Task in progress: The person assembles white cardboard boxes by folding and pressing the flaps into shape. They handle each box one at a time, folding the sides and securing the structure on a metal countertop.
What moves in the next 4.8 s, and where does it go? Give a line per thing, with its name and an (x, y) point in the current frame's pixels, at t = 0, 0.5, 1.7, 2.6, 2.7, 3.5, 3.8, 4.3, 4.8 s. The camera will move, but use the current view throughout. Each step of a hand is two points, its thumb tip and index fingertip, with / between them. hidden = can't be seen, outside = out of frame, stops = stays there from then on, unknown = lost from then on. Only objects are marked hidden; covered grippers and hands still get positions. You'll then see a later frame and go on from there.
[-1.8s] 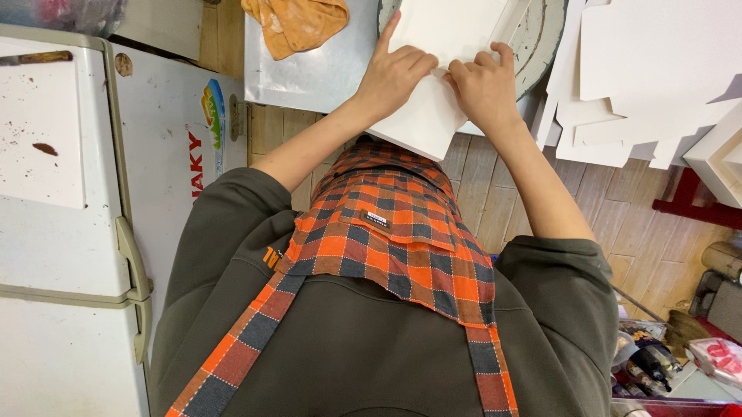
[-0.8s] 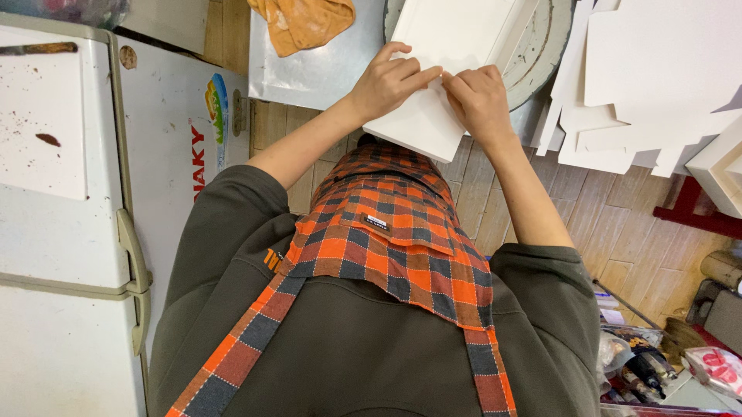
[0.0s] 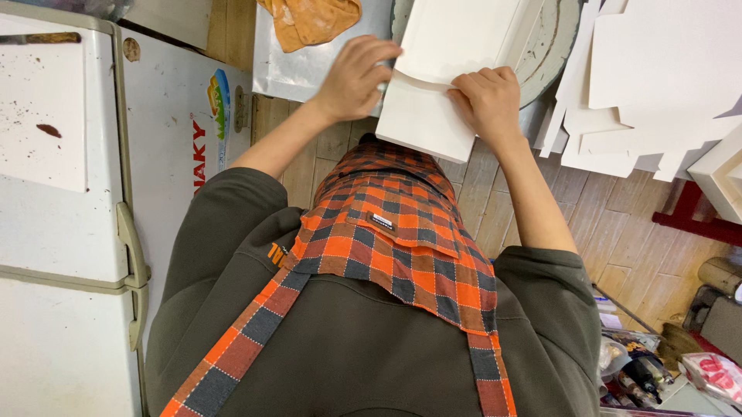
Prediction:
white cardboard box: (450, 64) (458, 62) (488, 49) (479, 66) (479, 66) (461, 59) (451, 67) (446, 92) (452, 99)
left hand: (379, 75)/(389, 75) (396, 76)/(398, 74) (489, 134)/(528, 66) (539, 80)/(516, 64) (539, 78)/(518, 66) (504, 54)/(523, 21) (514, 48)/(503, 11) (458, 12)/(454, 11) (463, 24)/(469, 19)
right hand: (450, 89)/(458, 89) (459, 93)/(467, 82) (541, 90)/(536, 77) (551, 86)/(526, 69) (544, 82)/(525, 68) (498, 74)/(550, 28) (492, 76)/(534, 28) (479, 70)/(492, 38) (511, 73)/(524, 68)

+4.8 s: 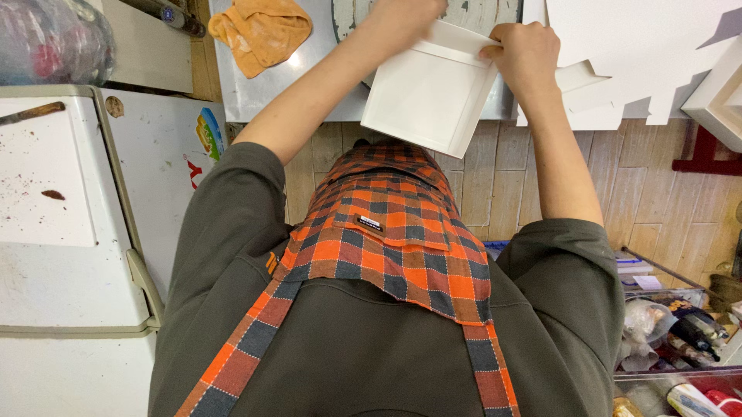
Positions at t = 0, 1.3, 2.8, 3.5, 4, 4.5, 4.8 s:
white cardboard box: (429, 88) (425, 86) (437, 85) (425, 85) (447, 60) (451, 59) (453, 56)
left hand: (424, 14)/(429, 8) (407, 6)/outside (393, 32)/outside (389, 29)/(398, 1) (381, 38)/(381, 25) outside outside
right hand: (482, 51)/(494, 43) (421, 32)/(433, 19) (420, 26)/(433, 25) (421, 34)/(432, 28) outside (454, 22)/outside (459, 8)/outside

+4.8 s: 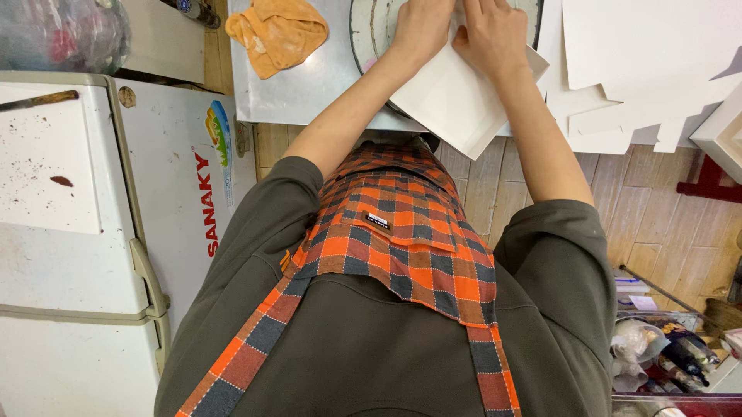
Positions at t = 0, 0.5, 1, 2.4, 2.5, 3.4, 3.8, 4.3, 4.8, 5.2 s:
white cardboard box: (464, 83) (463, 83) (472, 79) (577, 48) (591, 38) (738, 158) stops
flat white cardboard box blank: (647, 49) (647, 49) (647, 49) (647, 49) (392, 43) (427, 33) (395, 67) (432, 66) (442, 64) (447, 44)
left hand: (442, 13)/(447, 2) (437, 15)/(444, 3) (442, 16)/outside (385, 122)/(375, 96) (382, 125)/(375, 90) (343, 58)/(361, 45) (326, 75)/(349, 68) (378, 114)/(386, 83) (381, 102)/(384, 77) (376, 62)/(378, 57)
right hand: (472, 26)/outside (474, 20)/outside (467, 25)/outside (597, 88)/(597, 70) (599, 83)/(604, 70) (546, 115)/(607, 105) (527, 124)/(504, 102) (551, 120)/(561, 81) (505, 108)/(498, 95) (533, 87)/(531, 79)

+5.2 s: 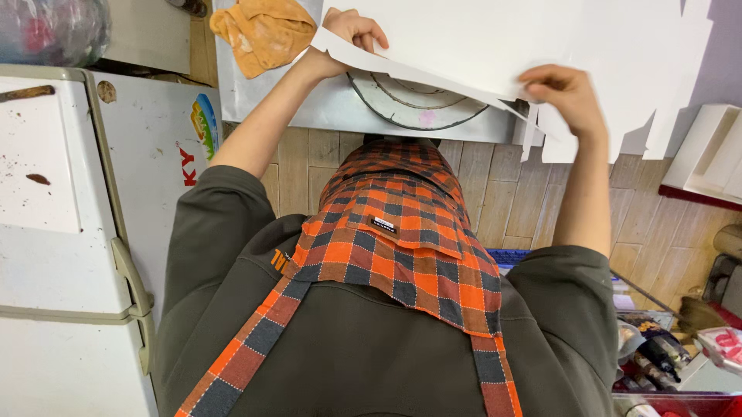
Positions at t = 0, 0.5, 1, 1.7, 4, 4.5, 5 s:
flat white cardboard box blank: (446, 37) (452, 30) (451, 20) (445, 40) (451, 60) (449, 39) (447, 33)
left hand: (376, 53)/(378, 47) (376, 71)/(374, 51) (375, 51)/outside (405, 93)/(413, 68) unknown
right hand: (532, 83)/(530, 75) (438, 93)/(454, 80) unknown

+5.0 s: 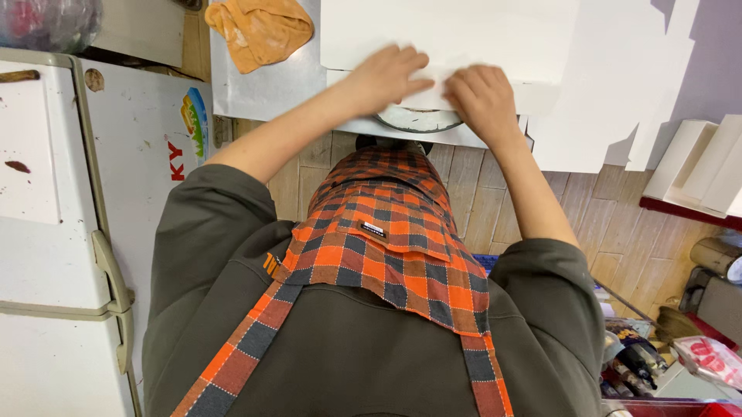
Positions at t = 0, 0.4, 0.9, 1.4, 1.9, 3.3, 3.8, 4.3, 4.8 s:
flat white cardboard box blank: (446, 42) (444, 33) (446, 27) (450, 25) (424, 23) (446, 42) (446, 35) (440, 27) (450, 23)
left hand: (399, 96)/(427, 70) (412, 80)/(423, 69) (432, 44)/(453, 2) (387, 54)/(391, 6) (377, 69)/(379, 54) (390, 70)/(392, 14) (414, 87)/(423, 67) (424, 74)/(430, 52) (430, 76)/(457, 17)
right hand: (442, 97)/(455, 79) (473, 87)/(476, 76) (466, 46)/(462, 7) (426, 81)/(455, 23) (418, 65)/(426, 43) (481, 89)/(512, 51) (449, 89)/(460, 72) (448, 82)/(454, 65) (440, 71)/(469, 22)

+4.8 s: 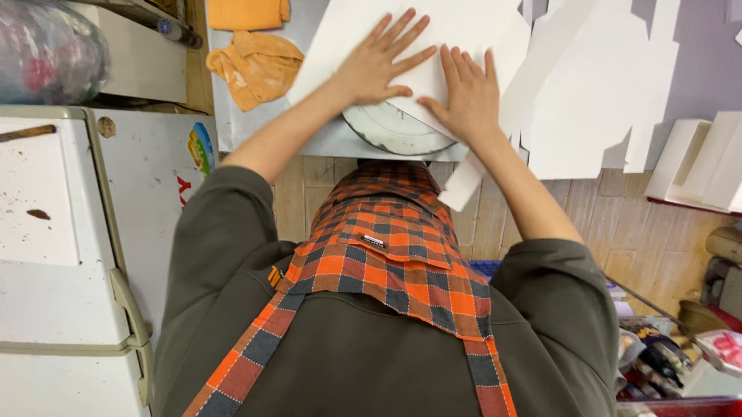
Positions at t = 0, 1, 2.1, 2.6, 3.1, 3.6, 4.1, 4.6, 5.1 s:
flat white cardboard box blank: (429, 49) (409, 60) (436, 66) (416, 74) (416, 72) (413, 72) (410, 68) (403, 107) (399, 83)
left hand: (415, 99)/(435, 43) (356, 107)/(386, 69) (406, 114)/(424, 51) (401, 140)/(404, 114) (416, 90)/(410, 48) (381, 72)/(380, 30) (291, 72)/(296, 68) (322, 90)/(311, 68) (322, 88)/(307, 57)
right hand: (424, 94)/(447, 46) (418, 108)/(386, 85) (443, 117)/(469, 62) (434, 138)/(441, 124) (429, 98)/(440, 60) (418, 106)/(438, 61) (414, 138)/(419, 116) (405, 181)/(394, 170) (352, 71)/(382, 9)

